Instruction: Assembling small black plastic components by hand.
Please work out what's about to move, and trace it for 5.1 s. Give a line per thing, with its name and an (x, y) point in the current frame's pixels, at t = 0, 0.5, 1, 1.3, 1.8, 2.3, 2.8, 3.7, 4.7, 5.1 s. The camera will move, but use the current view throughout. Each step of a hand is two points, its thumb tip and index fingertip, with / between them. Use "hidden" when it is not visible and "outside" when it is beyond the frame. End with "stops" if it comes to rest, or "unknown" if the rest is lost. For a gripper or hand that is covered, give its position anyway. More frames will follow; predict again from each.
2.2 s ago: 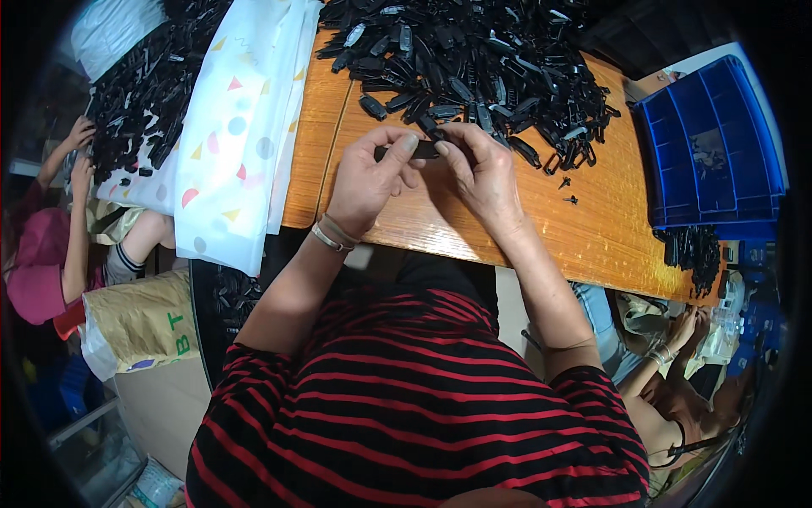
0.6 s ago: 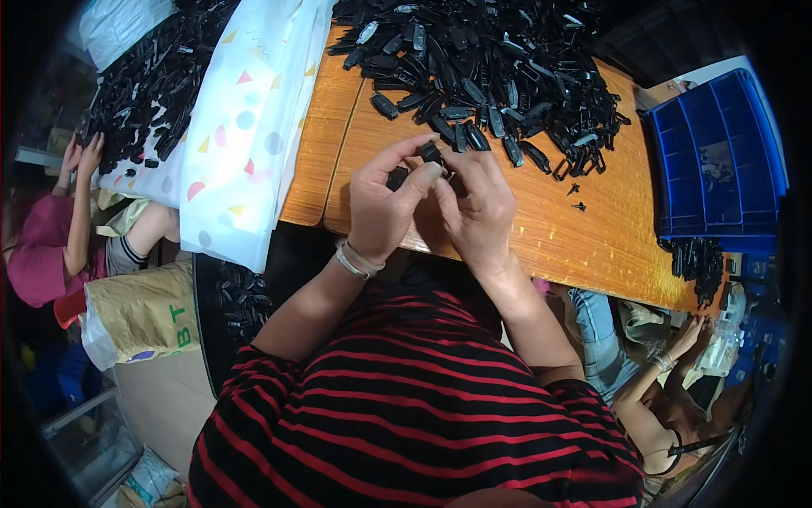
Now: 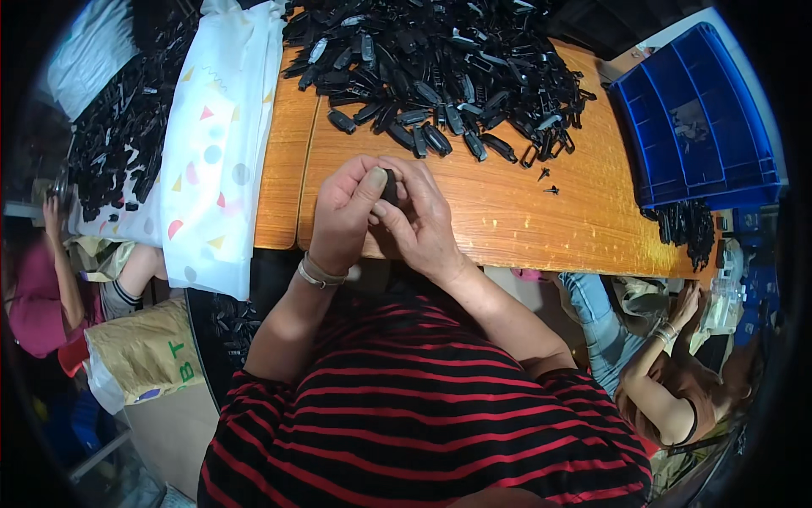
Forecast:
black plastic clip cover: (388, 185) (317, 154) (323, 153) (327, 152) (352, 169) (346, 174) (347, 191) hidden hidden hidden
black plastic clip cover: (341, 121) (341, 121) (338, 133) (353, 141) (386, 156) (386, 156) (386, 181) hidden hidden hidden
black plastic clip frame: hidden hidden hidden (459, 136) (414, 153) (404, 162) (397, 185) hidden hidden hidden
black plastic clip cover: hidden hidden hidden hidden hidden hidden (396, 135) (396, 135) (395, 152) (395, 158)
black plastic clip frame: hidden hidden hidden hidden hidden hidden hidden hidden (480, 129) (460, 188)
left hand: (376, 169)/(395, 175) (340, 147)/(336, 152) (339, 138)/(329, 126) (355, 151)/(347, 141) (382, 155)/(387, 141) (380, 164)/(382, 146) (383, 181)/(386, 163) (295, 309)/(291, 294) (388, 163)/(394, 148) (388, 166)/(382, 151)
right hand: (375, 205)/(384, 161) (466, 114)/(474, 103) (456, 131)/(474, 122) (460, 137)/(480, 131) (417, 169)/(427, 149) (403, 172)/(405, 150) (381, 199)/(398, 153) (488, 137)/(487, 128) (492, 133)/(486, 117) (469, 190)/(464, 175)

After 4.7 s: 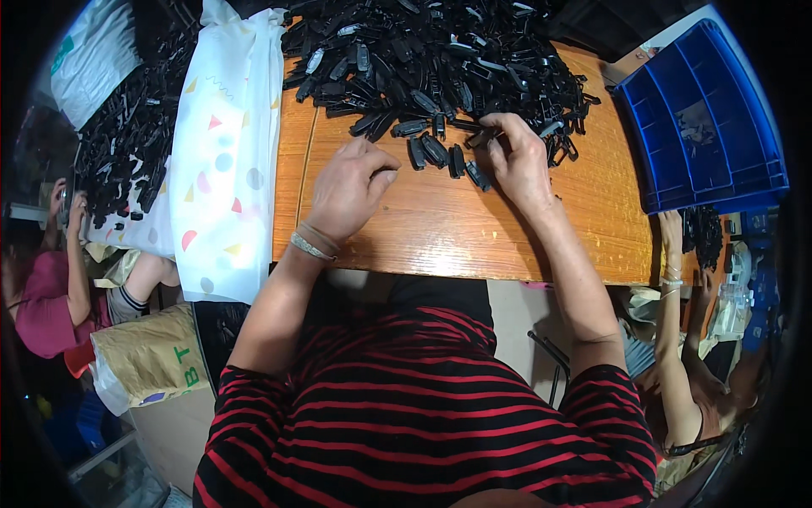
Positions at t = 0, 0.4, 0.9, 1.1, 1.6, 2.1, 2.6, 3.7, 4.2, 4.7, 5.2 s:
black plastic clip cover: (395, 162) (395, 168) (393, 175) (404, 170) (417, 180) (413, 181) hidden hidden (385, 187) (382, 192) (386, 204)
black plastic clip frame: (481, 137) (461, 198) (472, 208) (470, 206) (439, 183) (428, 191) hidden hidden hidden hidden hidden
black plastic clip cover: (416, 154) (416, 154) (416, 154) (416, 154) (416, 154) (416, 154) (416, 154) (418, 170) (419, 179) (421, 175) (426, 212)
black plastic clip frame: hidden hidden hidden (475, 139) (475, 139) (475, 139) (475, 139) (438, 212) (456, 189) (435, 185) hidden
left hand: (388, 174)/(393, 159) (388, 176)/(382, 162) (391, 178)/(384, 166) (401, 179)/(397, 165) (415, 191)/(419, 169) (416, 193)/(425, 178) (418, 188)/(427, 212) (408, 178)/(410, 163) (417, 182)/(421, 170) (418, 189)/(420, 171) (419, 187)/(434, 194)
right hand: (494, 141)/(487, 125) (471, 200)/(465, 185) (493, 217)/(487, 195) (476, 217)/(480, 200) (437, 193)/(444, 173) (420, 205)/(429, 185) (402, 225)/(421, 189) (446, 212)/(445, 198) (455, 203)/(457, 185) (435, 193)/(438, 169) (413, 219)/(432, 176)

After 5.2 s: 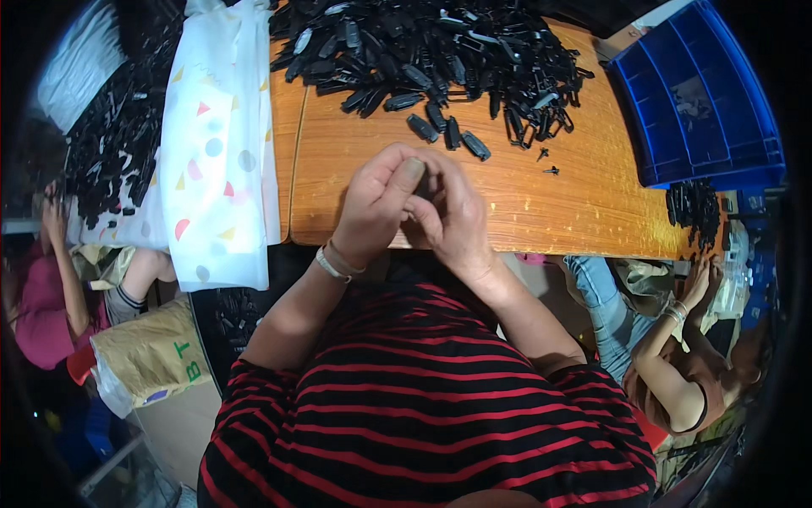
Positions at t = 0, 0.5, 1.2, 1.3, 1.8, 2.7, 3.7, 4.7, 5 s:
black plastic clip cover: (424, 184) (402, 183) hidden hidden hidden hidden hidden hidden hidden
black plastic clip cover: (422, 128) (422, 128) (419, 137) (417, 138) (406, 145) (413, 150) (352, 240) hidden hidden
black plastic clip frame: hidden hidden (487, 122) (488, 130) (453, 186) (429, 157) hidden hidden hidden
black plastic clip cover: (476, 145) (476, 145) (476, 145) (476, 145) (476, 145) (476, 145) (476, 145) (463, 186) (446, 191)
left hand: (416, 160)/(431, 167) (393, 143)/(411, 173) (410, 143)/(404, 135) (407, 149)/(403, 140) (403, 152)/(404, 136) (408, 162)/(410, 143) (339, 221)/(356, 231) (452, 172)/(457, 161) (441, 196)/(452, 183)
right hand: (410, 194)/(428, 149) (445, 183)/(448, 162) (490, 142)/(503, 138) (488, 152)/(503, 150) (458, 185)/(464, 176) (427, 167)/(432, 149) (362, 242)/(360, 204) (473, 187)/(472, 166) (459, 194)/(458, 174)

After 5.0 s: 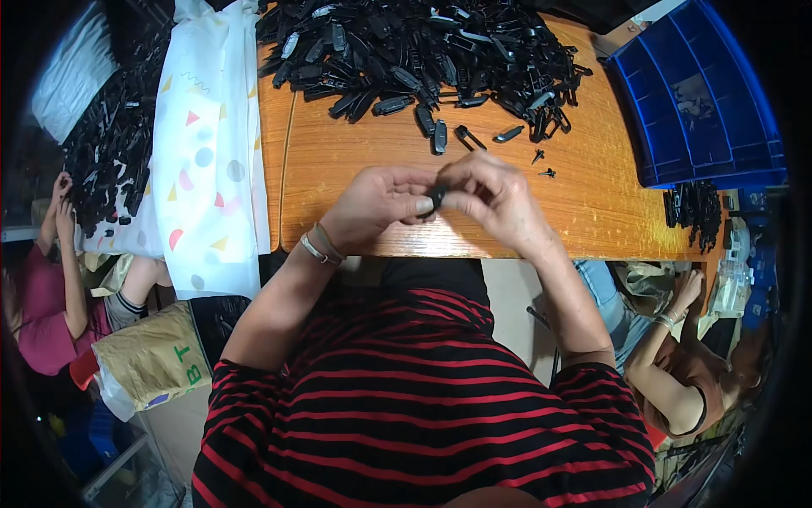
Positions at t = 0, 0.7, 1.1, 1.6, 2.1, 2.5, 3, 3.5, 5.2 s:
black plastic clip cover: (434, 198) (416, 163) (412, 162) (415, 167) (411, 173) hidden hidden hidden hidden
black plastic clip frame: (469, 138) (451, 148) (436, 160) (428, 173) (425, 185) hidden hidden hidden hidden
black plastic clip cover: (439, 137) (439, 137) (439, 137) (439, 137) (439, 137) (439, 137) (437, 123) (451, 133) (425, 184)
black plastic clip frame: (507, 133) (507, 133) (507, 133) (507, 133) (507, 133) (507, 133) (507, 130) (492, 146) (435, 192)
left hand: (431, 202)/(443, 188) (408, 170)/(418, 154) (405, 170)/(411, 152) (402, 177)/(408, 155) (414, 187)/(419, 161) (418, 171)/(432, 192) (426, 142)/(436, 136) (452, 137)/(449, 122) (423, 162)/(438, 174)
right hand: (449, 199)/(448, 178) (450, 162)/(458, 138) (434, 175)/(439, 154) (427, 185)/(431, 168) (413, 196)/(427, 178) (402, 209)/(422, 177) (509, 142)/(506, 126) (477, 156)/(484, 138) (407, 197)/(422, 169)

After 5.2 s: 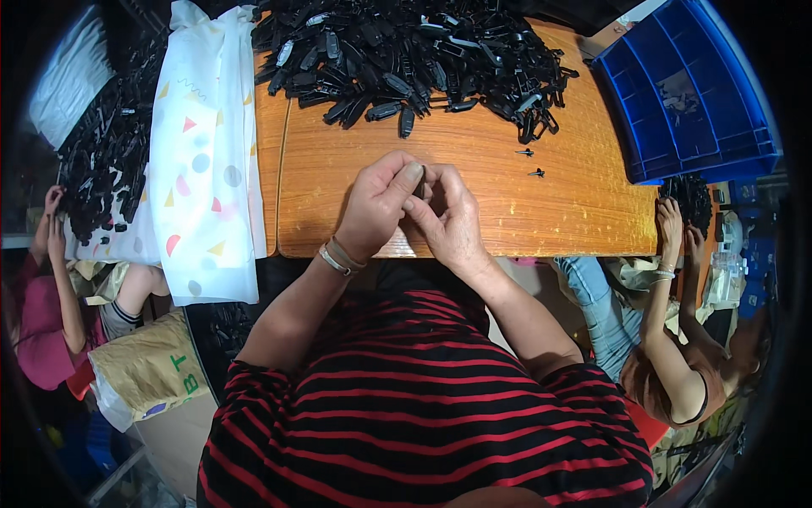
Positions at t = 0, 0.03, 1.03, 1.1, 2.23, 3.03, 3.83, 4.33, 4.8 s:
black plastic clip cover: (420, 185) (422, 186) hidden hidden (375, 170) hidden hidden hidden hidden
black plastic clip cover: (406, 121) (406, 121) (424, 124) (420, 123) (407, 151) hidden hidden hidden hidden
black plastic clip frame: (461, 105) (461, 105) (458, 140) (455, 142) (424, 161) hidden hidden hidden hidden
black plastic clip cover: hidden hidden hidden hidden hidden hidden (362, 109) (365, 129) (374, 140)
black plastic clip frame: hidden hidden (451, 106) (451, 106) (451, 106) (451, 106) (446, 154) (434, 165) (402, 135)
left hand: (418, 164)/(432, 175) (420, 164)/(434, 175) (419, 130)/(409, 120) (417, 128)/(410, 115) (409, 159)/(414, 136) (258, 320)/(259, 314) (364, 116)/(357, 99) (361, 136)/(364, 120) (371, 149)/(371, 129)
right hand: (403, 199)/(417, 172) (403, 197)/(417, 171) (464, 135)/(468, 130) (462, 142)/(466, 132) (418, 169)/(426, 147) (402, 181)/(402, 154) (454, 160)/(456, 147) (436, 180)/(440, 161) (406, 147)/(404, 125)

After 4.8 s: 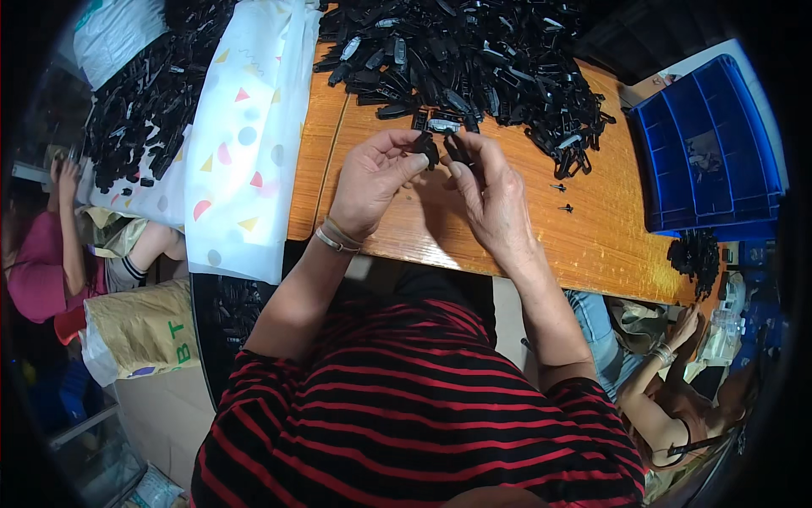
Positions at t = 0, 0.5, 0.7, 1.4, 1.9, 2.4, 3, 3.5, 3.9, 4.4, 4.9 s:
black plastic clip cover: (425, 150) (433, 150) (430, 153) (432, 185) hidden hidden hidden hidden hidden hidden hidden
black plastic clip frame: (457, 150) (450, 158) (446, 163) hidden hidden hidden hidden hidden hidden hidden hidden
black plastic clip cover: (393, 110) (393, 110) (393, 110) (393, 110) (403, 131) (412, 151) (411, 155) (412, 155) (418, 157) (446, 168) (439, 162)
black plastic clip frame: hidden hidden hidden hidden hidden hidden (509, 177) (503, 184) (497, 187) (504, 170) (452, 172)
black plastic clip frame: hidden hidden hidden hidden hidden (501, 165) (496, 181) (496, 181) (496, 181) (496, 181) hidden
left hand: (422, 158)/(423, 139) (427, 162)/(426, 139) (424, 166)/(426, 142) (429, 159)/(441, 174) (426, 129)/(423, 115) (413, 156)/(414, 139) (415, 161)/(414, 148) (412, 160)/(411, 147) (416, 163)/(416, 149) (442, 165)/(444, 157) (433, 162)/(438, 148)
right hand: (455, 162)/(456, 141) (448, 169)/(450, 148) (444, 175)/(446, 154) (420, 196)/(432, 168) (508, 120)/(510, 103) (517, 131)/(517, 118) (551, 149)/(547, 135) (522, 166)/(525, 151) (505, 192)/(507, 180) (497, 171)/(504, 159) (448, 187)/(457, 154)

